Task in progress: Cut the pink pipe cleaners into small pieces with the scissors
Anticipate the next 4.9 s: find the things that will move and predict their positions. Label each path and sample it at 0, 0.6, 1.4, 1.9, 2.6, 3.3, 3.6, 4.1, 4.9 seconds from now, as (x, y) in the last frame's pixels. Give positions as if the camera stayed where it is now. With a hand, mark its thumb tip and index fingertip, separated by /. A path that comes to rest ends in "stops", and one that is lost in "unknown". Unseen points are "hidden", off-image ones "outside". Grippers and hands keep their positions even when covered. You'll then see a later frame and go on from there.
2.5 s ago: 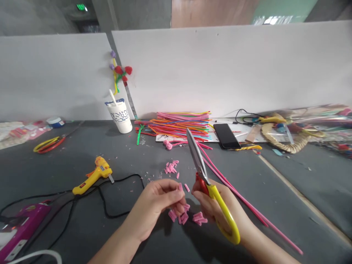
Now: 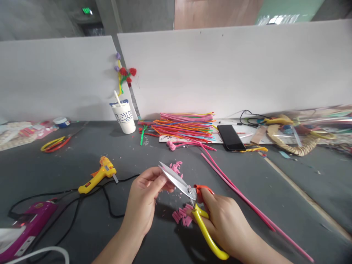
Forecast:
scissors with yellow and red handles: (193, 199) (194, 200) (212, 185) (203, 191) (191, 197) (191, 198) (192, 198) (196, 197) (212, 182)
short pink pipe cleaner piece: (163, 172) (163, 171) (200, 203) (182, 187) (160, 168) (160, 170) (160, 170) (162, 171) (200, 203)
left hand: (166, 175)/(168, 174) (167, 175)/(168, 172) (203, 206)/(203, 213) (199, 203)/(197, 206) (164, 174)/(166, 174) (165, 174)/(167, 175) (165, 174)/(166, 175) (166, 175)/(165, 179) (198, 199)/(199, 207)
right hand: (189, 208)/(199, 206) (192, 208)/(204, 211) (201, 202)/(205, 203) (199, 204)/(207, 206) (188, 208)/(198, 202) (189, 208)/(200, 206) (188, 208)/(199, 206) (191, 204)/(206, 209) (200, 196)/(204, 204)

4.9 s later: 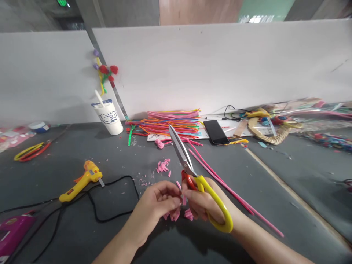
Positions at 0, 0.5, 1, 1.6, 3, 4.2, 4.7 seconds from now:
scissors with yellow and red handles: (194, 176) (195, 175) (179, 194) (176, 194) (191, 175) (188, 183) (178, 193)
short pink pipe cleaner piece: (183, 198) (177, 189) (147, 170) (144, 170) (179, 191) (169, 181) (146, 171)
left hand: (180, 194)/(182, 202) (178, 192)/(176, 197) (149, 173)/(150, 173) (148, 172)/(150, 173) (177, 194)/(178, 201) (170, 184)/(170, 187) (148, 174)/(150, 176)
right hand: (183, 191)/(187, 199) (183, 186)/(186, 193) (176, 205)/(184, 201) (173, 204)/(182, 201) (180, 187)/(183, 190) (178, 195)/(183, 195) (174, 205)/(183, 199)

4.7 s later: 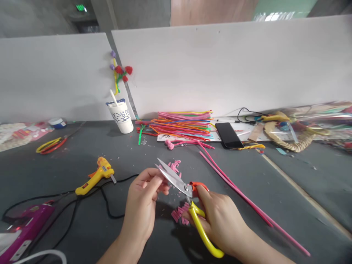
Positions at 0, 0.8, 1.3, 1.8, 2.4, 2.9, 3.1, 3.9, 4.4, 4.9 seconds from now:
scissors with yellow and red handles: (190, 197) (188, 198) (188, 197) (200, 187) (205, 185) (192, 196) (191, 197) (191, 198) (196, 194) (206, 179)
short pink pipe cleaner piece: (161, 172) (159, 170) (158, 171) (174, 178) (194, 197) (165, 172) (161, 171) (161, 172) (162, 171) hidden
left hand: (162, 174)/(165, 176) (161, 175)/(164, 177) (161, 174)/(163, 177) (175, 181)/(176, 186) (198, 200)/(197, 206) (168, 176)/(169, 177) (165, 176)/(167, 178) (164, 176)/(166, 177) (164, 174)/(165, 177) (172, 176)/(171, 187)
right hand: (187, 208)/(196, 202) (186, 207)/(194, 204) (187, 206)/(196, 205) (190, 193)/(197, 198) (194, 195)/(198, 200) (188, 209)/(197, 201) (187, 208)/(195, 200) (188, 205)/(197, 205) (189, 202)/(205, 207) (201, 188)/(215, 192)

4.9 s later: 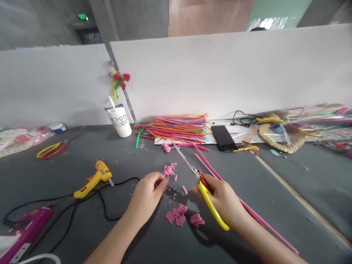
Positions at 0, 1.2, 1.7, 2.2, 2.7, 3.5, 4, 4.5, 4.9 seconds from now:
scissors with yellow and red handles: (200, 181) (203, 178) (204, 185) (195, 192) (195, 191) (186, 200) stops
short pink pipe cleaner piece: (185, 190) (186, 188) (192, 198) (179, 187) (166, 176) (154, 171) stops
left hand: (167, 179)/(166, 188) (186, 187)/(189, 186) (185, 195)/(188, 198) (188, 205)/(190, 207) (168, 180)/(169, 179) (157, 175)/(158, 175) (157, 175)/(159, 173) stops
right hand: (194, 189)/(207, 194) (197, 187)/(203, 194) (197, 197)/(200, 197) (194, 204)/(195, 203) (190, 201)/(196, 198) (184, 209)/(192, 206) (185, 209)/(193, 207) (183, 210)/(194, 210) (184, 211)/(194, 211)

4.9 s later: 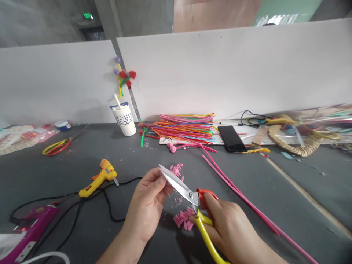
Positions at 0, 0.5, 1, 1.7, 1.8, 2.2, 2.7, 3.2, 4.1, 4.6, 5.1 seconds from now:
scissors with yellow and red handles: (196, 205) (200, 200) (213, 185) (198, 198) (196, 199) (194, 201) (193, 201) (194, 202) (202, 196) (215, 187) (205, 192)
short pink pipe cleaner piece: (163, 173) (166, 173) (201, 205) (166, 171) (163, 173) (163, 171) (162, 172) (163, 172) (171, 175) (201, 205) (188, 190)
left hand: (166, 176)/(167, 172) (170, 177)/(171, 180) (203, 207)/(206, 214) (169, 176)/(171, 179) (168, 176)/(170, 178) (166, 176)/(169, 182) (165, 174)/(168, 179) (166, 175)/(169, 178) (174, 181)/(177, 185) (203, 208)/(205, 216) (193, 195)/(191, 196)
right hand: (193, 215)/(205, 216) (194, 207)/(209, 213) (199, 198)/(205, 204) (195, 211)/(202, 205) (194, 212)/(201, 205) (192, 211)/(200, 208) (189, 212)/(200, 208) (189, 212)/(200, 208) (194, 202)/(205, 209) (202, 201)/(205, 205) (199, 206)/(210, 207)

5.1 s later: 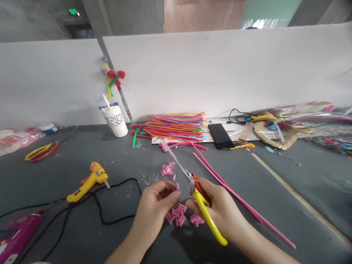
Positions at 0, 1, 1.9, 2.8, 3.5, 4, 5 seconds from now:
scissors with yellow and red handles: (194, 188) (184, 198) (183, 198) (196, 190) (198, 190) (186, 197) (186, 197)
short pink pipe cleaner piece: (178, 187) (151, 172) (151, 173) (167, 180) (182, 194) (152, 171) (153, 172)
left hand: (182, 191)/(180, 193) (154, 175)/(155, 177) (153, 175)/(155, 177) (169, 183)/(170, 185) (184, 195)/(184, 196) (156, 176)/(159, 176) (156, 175)/(159, 175)
right hand: (188, 202)/(198, 202) (180, 207)/(191, 203) (179, 208)/(191, 205) (186, 196)/(193, 202) (190, 200)/(198, 202) (183, 207)/(189, 199) (186, 206)/(194, 206)

